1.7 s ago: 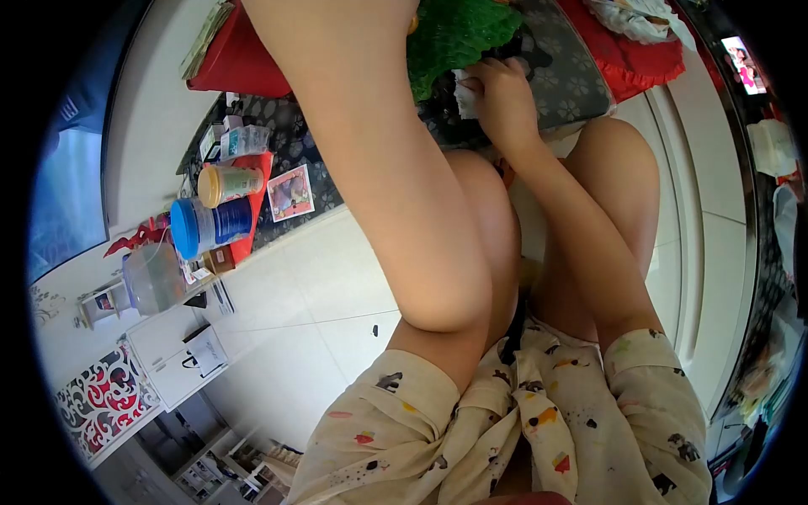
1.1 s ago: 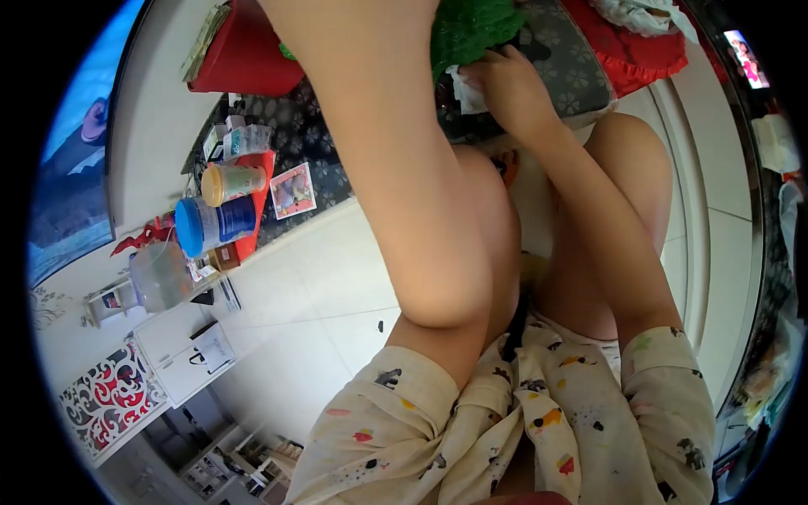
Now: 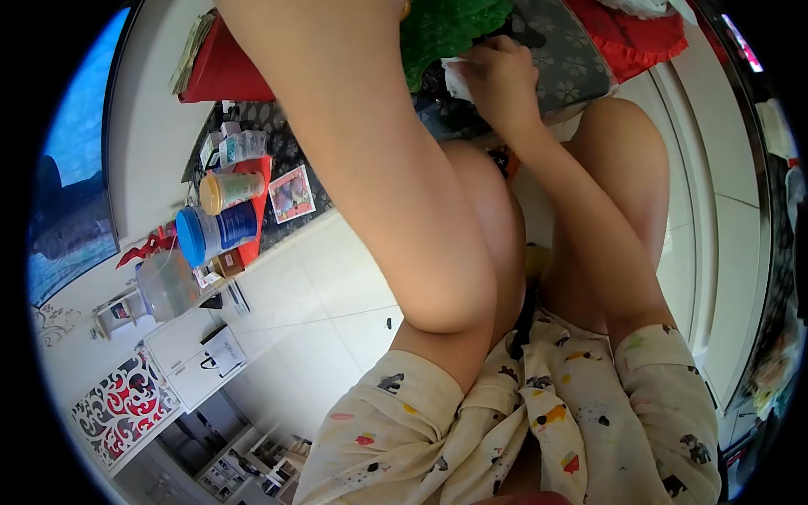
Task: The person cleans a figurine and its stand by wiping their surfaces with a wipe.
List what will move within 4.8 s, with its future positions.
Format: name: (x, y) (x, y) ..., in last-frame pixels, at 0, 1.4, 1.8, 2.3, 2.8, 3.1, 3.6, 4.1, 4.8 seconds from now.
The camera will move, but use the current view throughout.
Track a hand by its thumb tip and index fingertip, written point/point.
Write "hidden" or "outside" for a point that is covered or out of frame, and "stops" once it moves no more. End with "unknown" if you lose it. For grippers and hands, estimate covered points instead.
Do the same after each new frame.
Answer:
orange deer figurine on green cabbage base: (442, 18) (409, 36) (416, 35) (416, 33) (406, 39) (414, 36) (417, 38) (415, 27) outside
white wipe: (456, 78) (447, 78) (450, 78) (457, 96) (442, 88) (436, 91) (463, 83) (445, 82) (478, 53)
left hand: outside outside outside outside outside outside outside outside (230, 4)/outside
right hand: (460, 65)/(459, 51) (449, 64)/(444, 54) (455, 66)/(450, 60) (469, 86)/(463, 79) (457, 79)/(438, 67) (457, 90)/(433, 83) (479, 75)/(466, 61) (458, 71)/(448, 61) (484, 36)/(483, 31)

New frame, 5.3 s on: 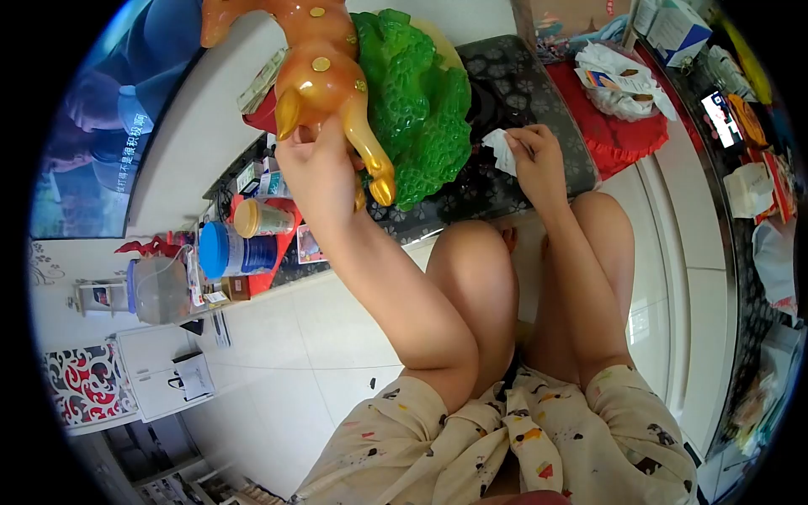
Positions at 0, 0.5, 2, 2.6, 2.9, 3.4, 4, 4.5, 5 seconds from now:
orange deer figurine on green cabbage base: (357, 91) (295, 163) (332, 203) (357, 210) stops
white wipe: (500, 150) (504, 149) (507, 164) (509, 168) (506, 170) (488, 170) (502, 163) (489, 182) (508, 148)
left hand: (337, 102)/(324, 86) (270, 211)/(260, 198) (332, 243)/(321, 224) (374, 252)/(344, 216) stops
right hand: (510, 139)/(508, 133) (513, 138)/(511, 133) (515, 152)/(516, 147) (516, 154)/(515, 149) (513, 157)/(511, 152) (496, 165)/(489, 158) (512, 156)/(507, 148) (503, 180)/(495, 175) (515, 141)/(510, 135)

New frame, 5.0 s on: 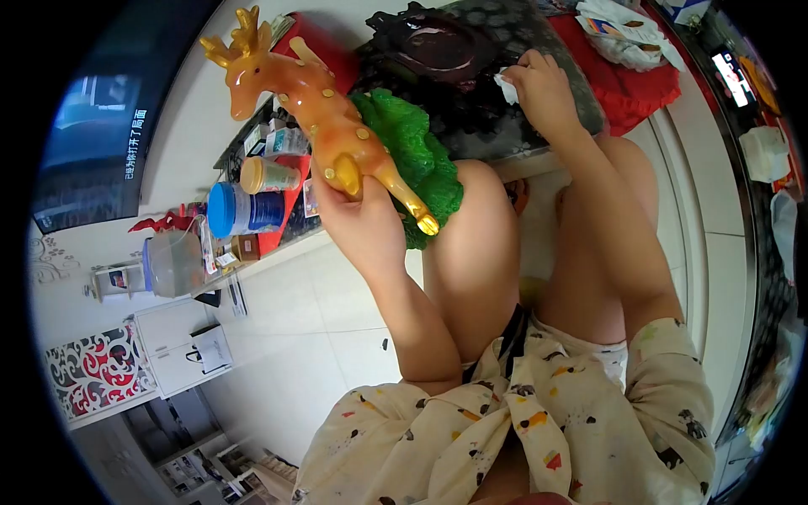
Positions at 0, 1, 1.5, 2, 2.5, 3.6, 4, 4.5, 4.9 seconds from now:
white wipe: (506, 86) (507, 88) (520, 131) (509, 110) (505, 107) (528, 107) (534, 89) (524, 111) (512, 94)
right hand: (513, 79)/(508, 74) (508, 82)/(500, 76) (518, 123)/(517, 111) (518, 104)/(500, 89) (515, 87)/(491, 87) (524, 108)/(522, 99) (547, 72)/(528, 73) (516, 102)/(540, 114) (511, 105)/(516, 89)

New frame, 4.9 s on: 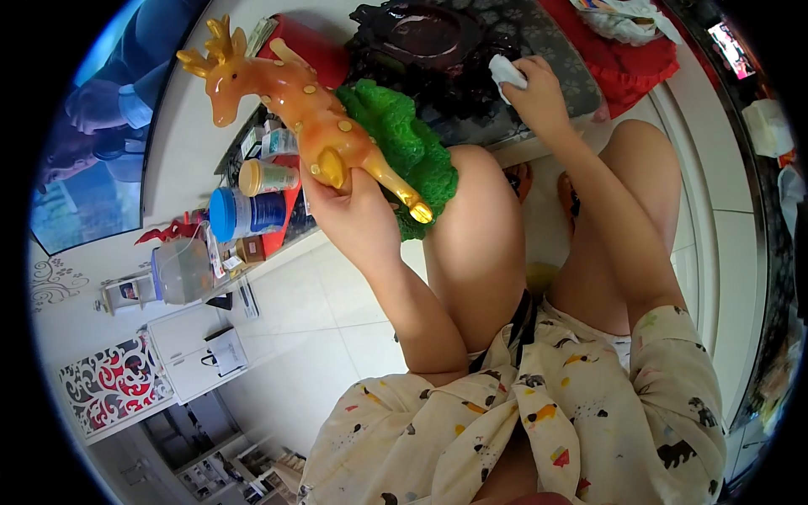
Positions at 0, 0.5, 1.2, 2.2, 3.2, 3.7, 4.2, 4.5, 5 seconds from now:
white wipe: (505, 74) (477, 87) (476, 91) (473, 81) (477, 81) (484, 72) (475, 75) (479, 78) (494, 72)
right hand: (505, 85)/(509, 69) (482, 91)/(484, 71) (478, 97)/(477, 83) (495, 93)/(477, 78) (484, 91)/(481, 78) (482, 96)/(473, 78) (491, 93)/(467, 74) (503, 88)/(491, 78) (513, 89)/(505, 76)

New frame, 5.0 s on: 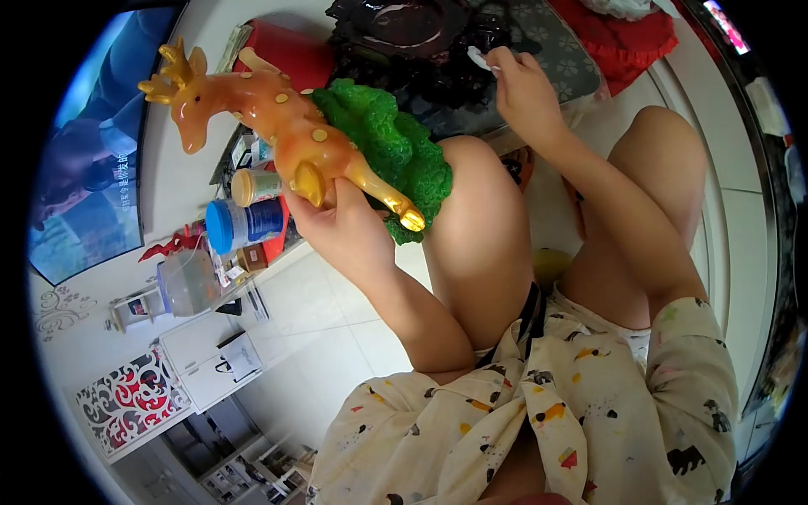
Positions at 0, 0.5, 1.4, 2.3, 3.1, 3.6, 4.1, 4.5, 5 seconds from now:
white wipe: (480, 59) (458, 66) (469, 61) (470, 67) (459, 66) (456, 65) (495, 51) (477, 41) (478, 36)
right hand: (503, 75)/(492, 62) (476, 81)/(462, 65) (457, 85)/(453, 75) (492, 80)/(488, 71) (472, 76)/(469, 72) (476, 81)/(460, 64) (521, 56)/(514, 45) (494, 58)/(481, 51) (493, 51)/(473, 41)

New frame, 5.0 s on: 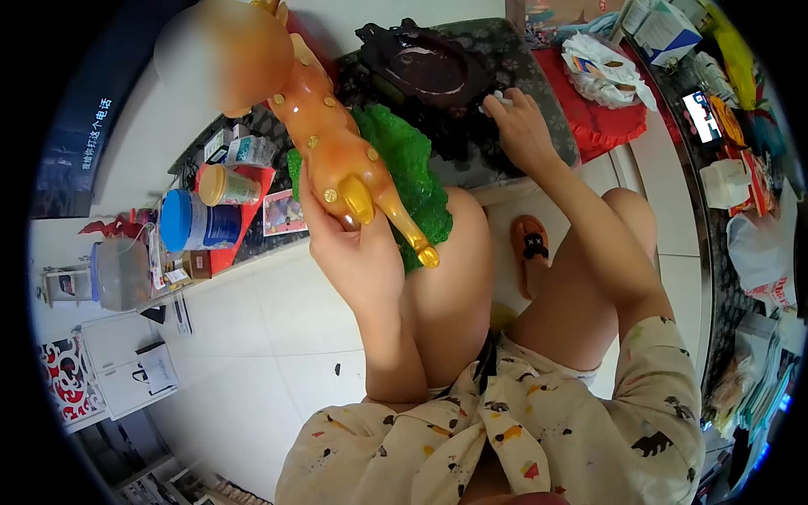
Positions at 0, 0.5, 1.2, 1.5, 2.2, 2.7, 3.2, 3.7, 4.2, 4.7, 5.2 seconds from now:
white wipe: (494, 101) (495, 101) (497, 103) (525, 130) (495, 102) (492, 102) (493, 111) (494, 103) (484, 108) (486, 109) (506, 129)
right hand: (501, 117)/(489, 105) (507, 117)/(492, 107) (516, 121)/(497, 112) (554, 138)/(540, 124) (502, 114)/(492, 107) (502, 115)/(492, 101) (518, 118)/(503, 102) (508, 111)/(498, 101) (501, 113)/(489, 100) (502, 117)/(492, 102) (530, 138)/(522, 125)

